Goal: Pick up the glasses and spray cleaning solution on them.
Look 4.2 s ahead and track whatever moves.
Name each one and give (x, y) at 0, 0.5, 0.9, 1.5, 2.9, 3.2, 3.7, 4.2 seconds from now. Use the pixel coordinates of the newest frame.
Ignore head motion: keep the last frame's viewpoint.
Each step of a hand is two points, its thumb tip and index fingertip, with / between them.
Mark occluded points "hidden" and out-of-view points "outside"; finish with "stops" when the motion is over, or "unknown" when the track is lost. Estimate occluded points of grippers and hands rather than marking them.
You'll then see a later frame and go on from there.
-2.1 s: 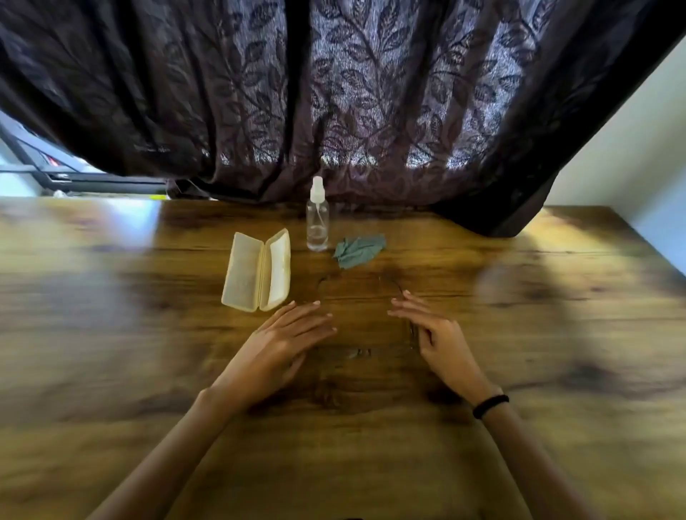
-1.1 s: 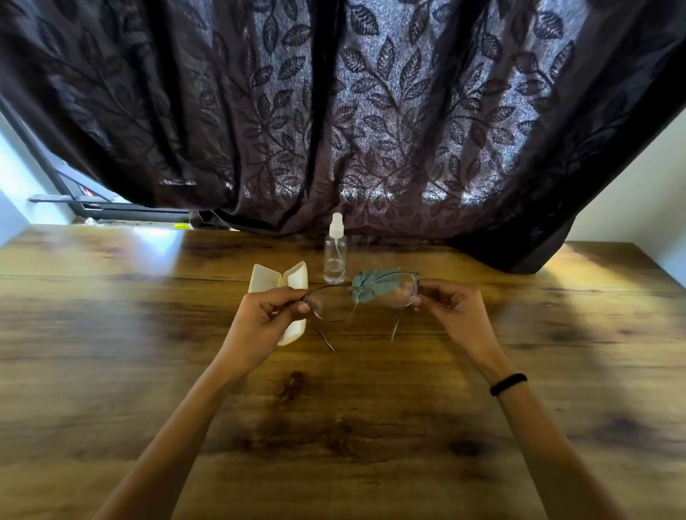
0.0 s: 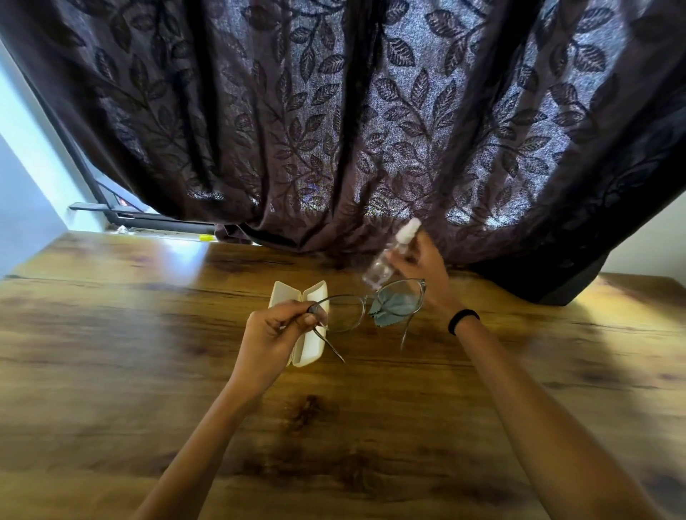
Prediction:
clear-framed eyeglasses: (368, 303) (404, 295) (402, 296) (404, 297) (396, 282) (378, 263) (367, 301) (382, 305)
clear spray bottle with white nozzle: (389, 257) (492, 304) (424, 344) (485, 338) (487, 310) (502, 297) stops
left hand: (314, 315)/(332, 310) (341, 304)/(356, 292) (346, 304)/(362, 283) (345, 301)/(359, 288) (336, 293)/(354, 277) (329, 288)/(339, 276) (339, 284)/(349, 259) (345, 300)/(357, 290)
right hand: (385, 254)/(393, 232) (455, 279)/(505, 225) (386, 326)/(400, 276) (449, 314)/(470, 270) (482, 290)/(517, 269) (439, 311)/(443, 294) (439, 289)/(435, 282) (429, 287)/(431, 271)

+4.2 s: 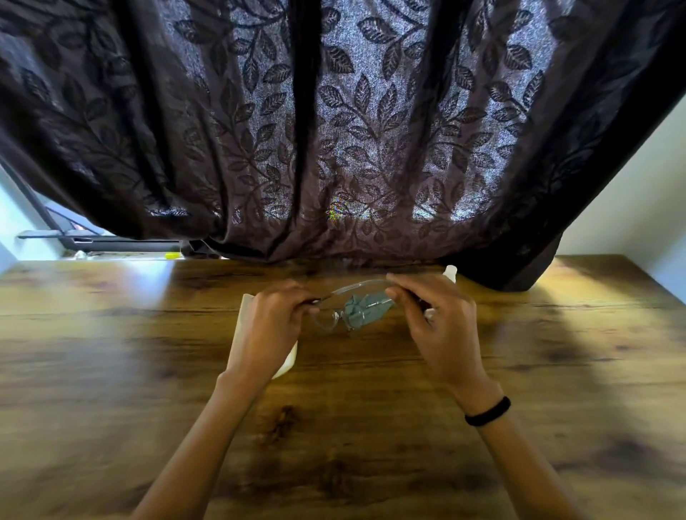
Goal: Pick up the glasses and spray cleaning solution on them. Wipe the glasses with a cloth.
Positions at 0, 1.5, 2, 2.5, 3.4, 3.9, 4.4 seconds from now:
clear-framed eyeglasses: (345, 309) (357, 287) (356, 287) (351, 284) (338, 283) (331, 284) (326, 281)
clear spray bottle with white nozzle: (439, 297) (372, 334) (413, 322) (454, 322) (451, 327) stops
green cleaning cloth: (367, 310) (367, 310) (367, 310) (367, 310) (367, 310) (345, 308) (344, 318)
left hand: (311, 307)/(322, 296) (301, 301)/(305, 285) (301, 300)/(304, 284) (296, 297)/(300, 282) (288, 296)/(290, 284) (282, 296)/(284, 285) (275, 296)/(276, 285)
right hand: (387, 287)/(388, 271) (349, 317)/(354, 279) (393, 302)/(401, 269) (434, 301)/(481, 267) (359, 319)/(361, 314) (355, 304)/(354, 306) (378, 297)/(370, 302)

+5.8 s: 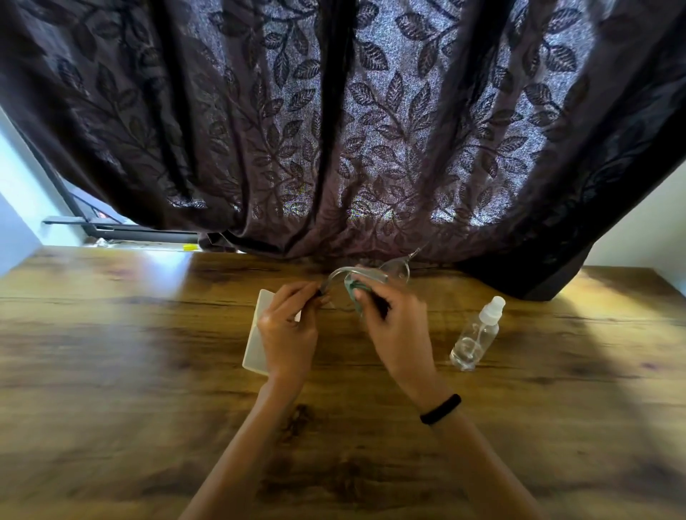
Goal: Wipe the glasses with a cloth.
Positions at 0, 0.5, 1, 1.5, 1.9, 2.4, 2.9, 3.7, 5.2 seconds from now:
green cleaning cloth: (361, 294) (355, 301) (340, 317) (346, 312) (334, 302) (346, 301) (365, 302) (396, 294) (386, 305)
left hand: (316, 300)/(316, 282) (312, 298)/(315, 280) (307, 301)/(307, 283) (307, 288)/(308, 274) (308, 294)/(311, 275) (314, 290)/(309, 274) (307, 285)/(304, 272) (305, 289)/(304, 273) (311, 283)/(311, 265)
right hand: (357, 289)/(352, 268) (344, 295)/(336, 277) (344, 318)/(339, 308) (356, 314)/(351, 305) (345, 300)/(342, 285) (354, 306)/(349, 293) (371, 297)/(370, 276) (393, 294)/(392, 291) (386, 299)/(386, 300)

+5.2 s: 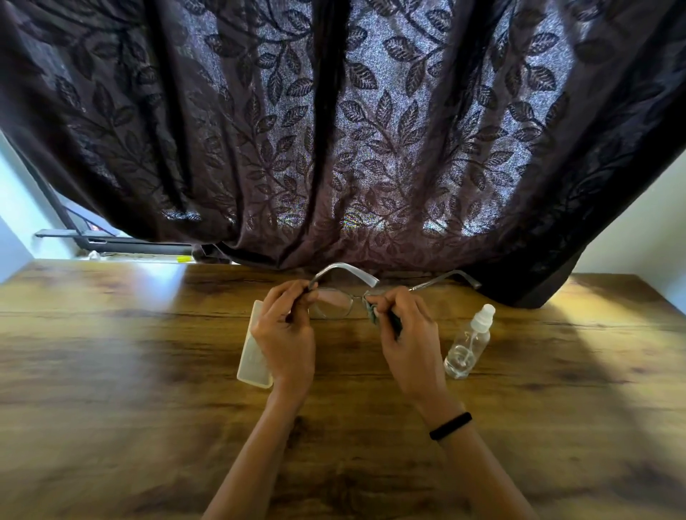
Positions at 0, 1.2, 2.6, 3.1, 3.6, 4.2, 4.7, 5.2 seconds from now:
clear-framed eyeglasses: (357, 297) (345, 300) (370, 312) (363, 293) (365, 282) (373, 272) (368, 275) (353, 287)
green cleaning cloth: (378, 314) (398, 380) (405, 378) (405, 378) (393, 376) (357, 277) (366, 284) (360, 316)
left hand: (305, 293)/(305, 275) (295, 298)/(292, 283) (370, 304)/(374, 267) (353, 301)/(361, 281) (321, 286)/(327, 271) (337, 290)/(342, 273) (327, 287)/(332, 275) (316, 305)/(316, 291)
right hand: (379, 308)/(379, 309) (389, 353)/(390, 344) (371, 291)/(375, 288) (395, 276)/(391, 272) (384, 372)/(378, 356) (362, 277)/(357, 258) (375, 289)/(368, 270) (365, 317)/(355, 297)

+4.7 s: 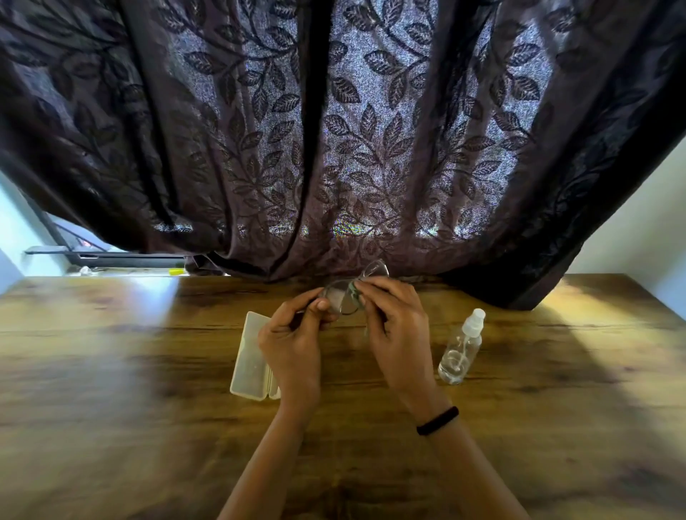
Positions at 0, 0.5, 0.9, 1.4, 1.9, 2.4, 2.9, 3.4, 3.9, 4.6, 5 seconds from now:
clear-framed eyeglasses: (357, 284) (343, 296) (346, 294) (342, 301) (343, 301) (350, 301) (350, 305) (346, 295) (349, 295) (337, 295) (338, 302)
green cleaning cloth: (355, 293) (350, 325) (343, 306) (379, 311) (355, 297) (382, 292) (392, 314) (333, 330) (340, 309) (391, 315) (391, 300)
left hand: (318, 297)/(321, 285) (307, 315)/(306, 302) (319, 320)/(317, 307) (295, 328)/(296, 317) (298, 324)/(298, 312) (304, 322)/(308, 311) (301, 321)/(303, 311) (306, 320)/(304, 307) (306, 319)/(306, 309) (284, 315)/(288, 304) (281, 319)/(295, 312)
right hand: (365, 297)/(358, 279) (356, 326)/(345, 306) (353, 303)/(342, 290) (384, 310)/(376, 293) (366, 302)/(356, 286) (384, 283)/(374, 270) (389, 289)/(379, 278) (332, 319)/(322, 306) (350, 302)/(340, 288) (392, 305)/(388, 290) (389, 290)/(386, 268)

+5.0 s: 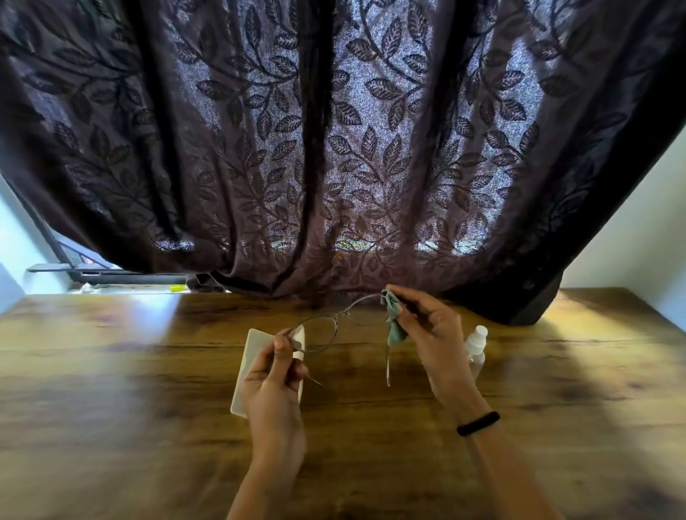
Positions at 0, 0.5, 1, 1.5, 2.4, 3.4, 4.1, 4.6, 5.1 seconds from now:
clear-framed eyeglasses: (341, 321) (341, 325) (327, 313) (340, 321) (327, 299) (321, 294) (350, 309) (327, 296) (335, 304)
green cleaning cloth: (393, 318) (390, 325) (378, 370) (385, 327) (391, 358) (363, 386) (339, 377) (357, 393) (387, 394)
left hand: (283, 338)/(297, 331) (288, 336)/(307, 345) (273, 332)/(289, 337) (290, 339)/(306, 337) (287, 329)/(305, 331) (301, 330)/(314, 332) (325, 341)/(339, 347) (300, 328)/(315, 330) (298, 335)/(316, 337)
right hand: (391, 307)/(388, 286) (387, 313)/(386, 296) (378, 361)/(379, 346) (386, 315)/(385, 300) (390, 348)/(391, 333) (350, 389)/(351, 378) (330, 359)/(336, 355) (345, 396)/(348, 386) (381, 391)/(380, 381)

